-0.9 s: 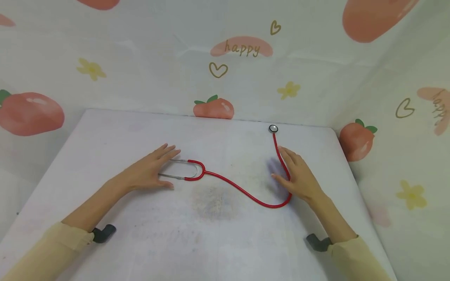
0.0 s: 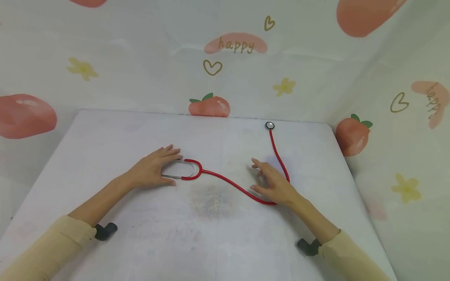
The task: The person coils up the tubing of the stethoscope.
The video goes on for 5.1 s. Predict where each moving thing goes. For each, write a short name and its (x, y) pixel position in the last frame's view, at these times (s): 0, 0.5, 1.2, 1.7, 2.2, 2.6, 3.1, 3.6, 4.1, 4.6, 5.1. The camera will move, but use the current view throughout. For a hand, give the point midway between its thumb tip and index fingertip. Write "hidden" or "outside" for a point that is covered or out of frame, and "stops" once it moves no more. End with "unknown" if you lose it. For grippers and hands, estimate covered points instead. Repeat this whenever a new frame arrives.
red stethoscope: (205, 171) (205, 171) (206, 171) (208, 169) (208, 167) (209, 164) (210, 156) (210, 140) (212, 135) (220, 140) (225, 147)
left hand: (176, 171) (173, 171) (174, 170) (174, 169) (174, 166) (175, 165) (175, 160) (174, 146) (178, 141) (188, 143) (197, 148)
right hand: (251, 175) (242, 185) (240, 190) (243, 187) (244, 183) (246, 178) (246, 175) (239, 174) (233, 178) (230, 182) (225, 182)

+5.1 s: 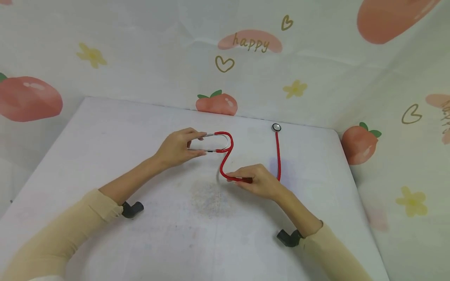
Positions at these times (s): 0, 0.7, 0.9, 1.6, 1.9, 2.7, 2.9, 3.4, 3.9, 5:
red stethoscope: (231, 147) (239, 152) (238, 151) (231, 159) (231, 157) (234, 165) (234, 164) (236, 165) (236, 163) (235, 161)
left hand: (203, 145) (211, 156) (211, 158) (214, 162) (214, 163) (216, 160) (216, 159) (217, 158) stops
right hand: (229, 182) (224, 173) (223, 171) (224, 162) (222, 160) (224, 144) (224, 143) (224, 141) (223, 140) (219, 139)

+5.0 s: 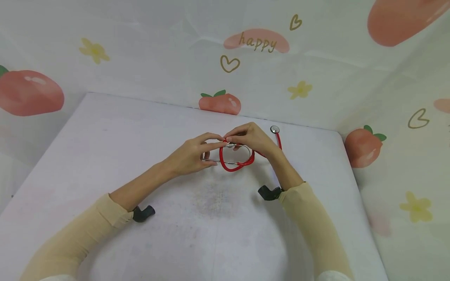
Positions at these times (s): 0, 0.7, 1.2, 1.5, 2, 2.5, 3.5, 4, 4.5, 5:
red stethoscope: (238, 162) (238, 152) (238, 149) (234, 145) (224, 135) (221, 134) (223, 151) (222, 154) (224, 160) (229, 161)
left hand: (218, 156) (217, 147) (215, 146) (212, 142) (203, 133) (200, 132) (208, 146) (211, 149) (213, 154) (217, 161)
right hand: (223, 139) (229, 138) (225, 139) (224, 145) (224, 157) (230, 164) (230, 168) (229, 161) (234, 155) (236, 148)

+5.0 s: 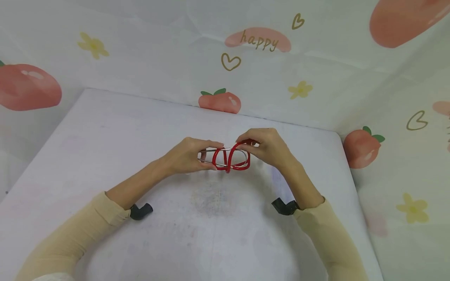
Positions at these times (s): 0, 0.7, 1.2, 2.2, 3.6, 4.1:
red stethoscope: (229, 160) (233, 162) (232, 160) (230, 156) (213, 138) (209, 134)
left hand: (217, 159) (221, 163) (222, 163) (222, 157) (204, 136) (199, 132)
right hand: (236, 147) (234, 140) (233, 140) (225, 147) (225, 158) (230, 163)

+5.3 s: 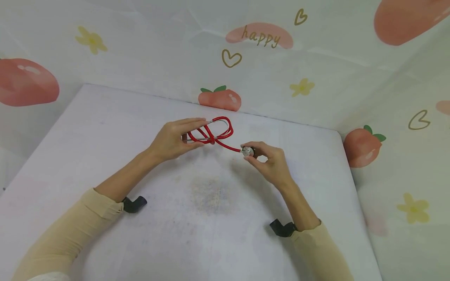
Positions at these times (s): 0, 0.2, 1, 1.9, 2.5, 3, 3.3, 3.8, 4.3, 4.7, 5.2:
red stethoscope: (212, 137) (213, 138) (218, 144) (224, 147) (224, 147) (223, 149) (222, 149) (222, 149) (223, 149) (223, 151) (221, 154)
left hand: (203, 135) (204, 137) (211, 145) (217, 149) (217, 150) (217, 151) (216, 150) (216, 151) (217, 152) (217, 153) (214, 155)
right hand: (243, 153) (245, 149) (243, 142) (239, 134) (236, 136) (236, 138) (235, 139) (234, 139) (236, 140) (236, 142) (232, 152)

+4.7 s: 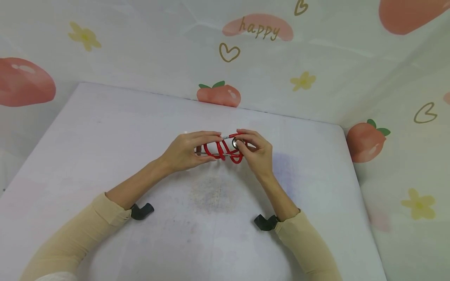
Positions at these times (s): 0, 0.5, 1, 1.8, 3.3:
red stethoscope: (221, 148) (220, 152) (221, 154) (234, 152) (242, 147)
right hand: (235, 139) (231, 150) (232, 155) (247, 154) (258, 148)

